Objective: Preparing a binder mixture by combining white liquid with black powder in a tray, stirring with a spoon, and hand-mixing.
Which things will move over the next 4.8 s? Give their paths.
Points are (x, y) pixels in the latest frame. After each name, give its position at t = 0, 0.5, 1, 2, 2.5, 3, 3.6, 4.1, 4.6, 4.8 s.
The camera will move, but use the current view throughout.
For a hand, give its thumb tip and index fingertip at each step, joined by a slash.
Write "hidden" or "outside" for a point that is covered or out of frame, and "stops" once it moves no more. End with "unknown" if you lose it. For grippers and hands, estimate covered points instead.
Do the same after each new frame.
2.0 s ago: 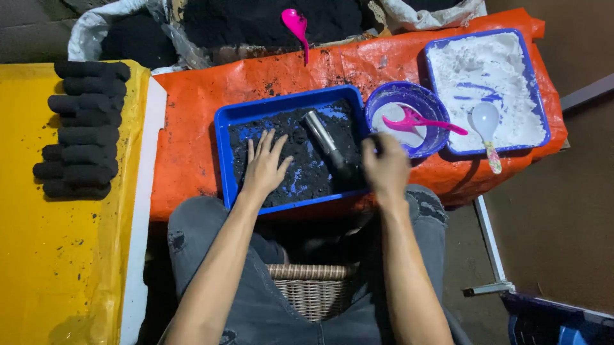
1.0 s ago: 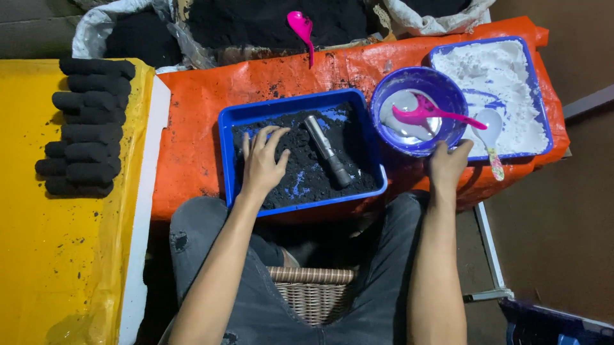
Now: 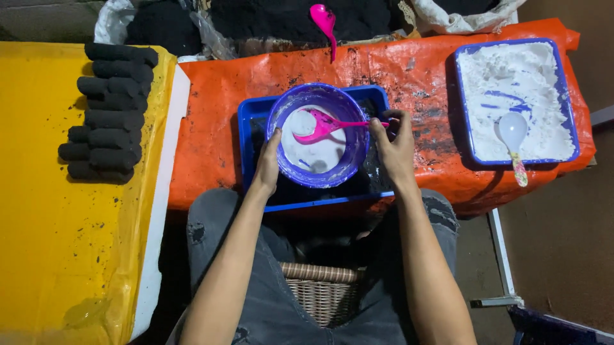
round purple bowl: (318, 135) (316, 141) (318, 136) (305, 129) (309, 129) (299, 120) (303, 124) stops
pink plastic ladle spoon: (333, 126) (331, 139) (328, 136) (308, 133) (303, 128) (326, 110) (334, 118) stops
left hand: (287, 124)/(287, 120) (284, 137)/(277, 136) (289, 129)/(279, 131) (281, 133)/(269, 131) (277, 141)/(267, 127) (272, 137)/(257, 122) (279, 148)/(262, 121) stops
right hand: (373, 120)/(386, 114) (345, 141)/(353, 148) (342, 141)/(347, 143) (313, 133)/(323, 140) (318, 129)/(323, 123) (350, 121)/(349, 110) (349, 124)/(349, 125) (343, 123)/(343, 119) stops

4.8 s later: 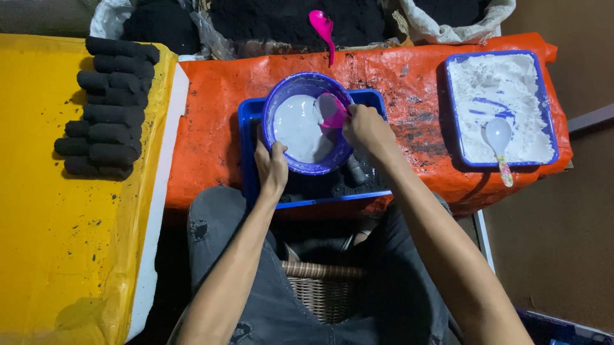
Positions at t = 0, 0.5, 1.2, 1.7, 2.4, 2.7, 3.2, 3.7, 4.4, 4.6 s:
pink plastic ladle spoon: (339, 115) (333, 116) (330, 115) (329, 117) (326, 115) (325, 116) (323, 116) (321, 118) (314, 120) (311, 122)
right hand: (344, 122)/(343, 121) (338, 124)/(338, 124) (335, 123)/(336, 122) (338, 123)/(335, 119) (333, 121)/(331, 116) (334, 123)/(332, 123) (332, 126)/(331, 127) (330, 125)/(328, 125) (323, 129)/(320, 125) (319, 132)/(318, 131)

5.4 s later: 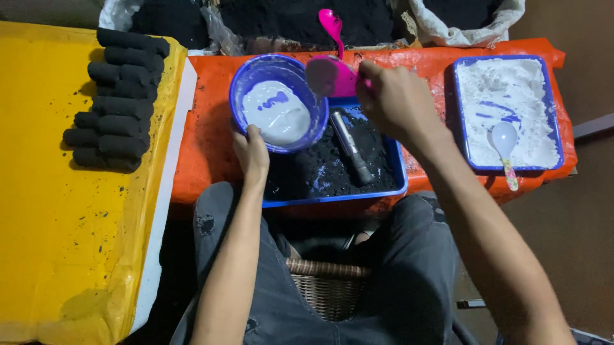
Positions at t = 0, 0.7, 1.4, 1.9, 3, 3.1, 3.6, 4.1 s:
round purple bowl: (279, 103) (252, 91) (256, 93) (258, 94) stops
pink plastic ladle spoon: (347, 80) (368, 70) (372, 82) (372, 86) (375, 80) (374, 80) (373, 87) (363, 91)
left hand: (252, 128)/(244, 117) (231, 121)/(226, 114) (235, 122)/(233, 116) stops
right hand: (362, 78)/(366, 83) (386, 70)/(400, 69) (380, 67)/(390, 78) (362, 80)/(396, 93) (373, 69)/(383, 69) (377, 69)/(383, 73) (383, 75)/(386, 77) (344, 82)/(372, 94)

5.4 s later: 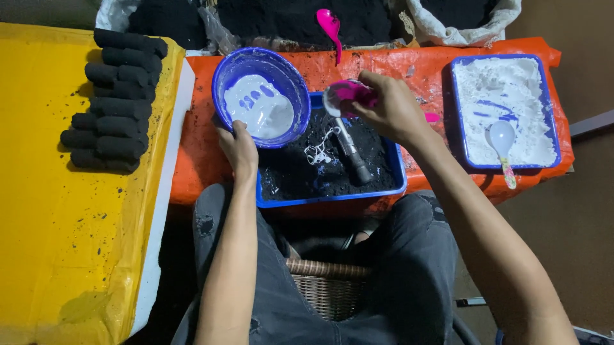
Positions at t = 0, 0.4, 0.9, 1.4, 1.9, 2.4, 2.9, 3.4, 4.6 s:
pink plastic ladle spoon: (361, 97) (362, 98) (363, 103) (359, 108) (360, 111) (362, 108) (362, 111) stops
right hand: (350, 108)/(353, 94) (350, 111)/(358, 105) (348, 110)/(360, 100) (351, 104)/(354, 108) (344, 105)/(363, 123) (344, 109)/(353, 106) (346, 116)/(363, 122) (340, 119)/(361, 114) (345, 124)/(353, 111)

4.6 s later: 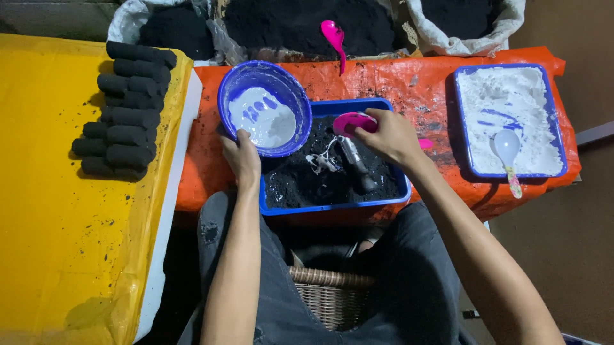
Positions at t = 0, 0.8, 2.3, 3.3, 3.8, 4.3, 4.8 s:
round purple bowl: (265, 108) (265, 110) (263, 106) (301, 122) (344, 119) (434, 106) (440, 122)
pink plastic ladle spoon: (366, 125) (360, 133) (391, 131) (450, 143) stops
left hand: (249, 134)/(240, 125) (249, 133)/(241, 125) (250, 126)/(231, 123) (274, 125)/(260, 124) (285, 125)/(286, 120) (315, 159)/(305, 132) (328, 171)/(328, 158)
right hand: (348, 134)/(356, 121) (347, 144)/(354, 128) (392, 135)/(397, 137) (346, 115)/(356, 113) (380, 132)/(379, 133) (454, 138)/(454, 141) (457, 150)/(458, 155)

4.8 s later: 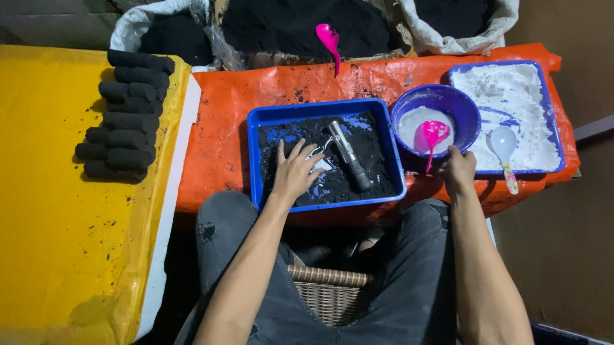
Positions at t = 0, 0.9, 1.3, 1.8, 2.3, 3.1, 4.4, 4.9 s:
left hand: (322, 171)/(322, 157) (299, 152)/(292, 145) (307, 155)/(299, 154) (312, 157)/(304, 165) (304, 152)/(299, 149) (296, 159)/(289, 148) (312, 155)/(304, 170) (304, 159)/(303, 157)
right hand: (451, 148)/(452, 153) (350, 169)/(348, 160) (335, 178)/(340, 160) (320, 175)/(325, 153) (298, 191)/(313, 139) (310, 173)/(309, 150) (329, 163)/(328, 157) (298, 190)/(298, 135)

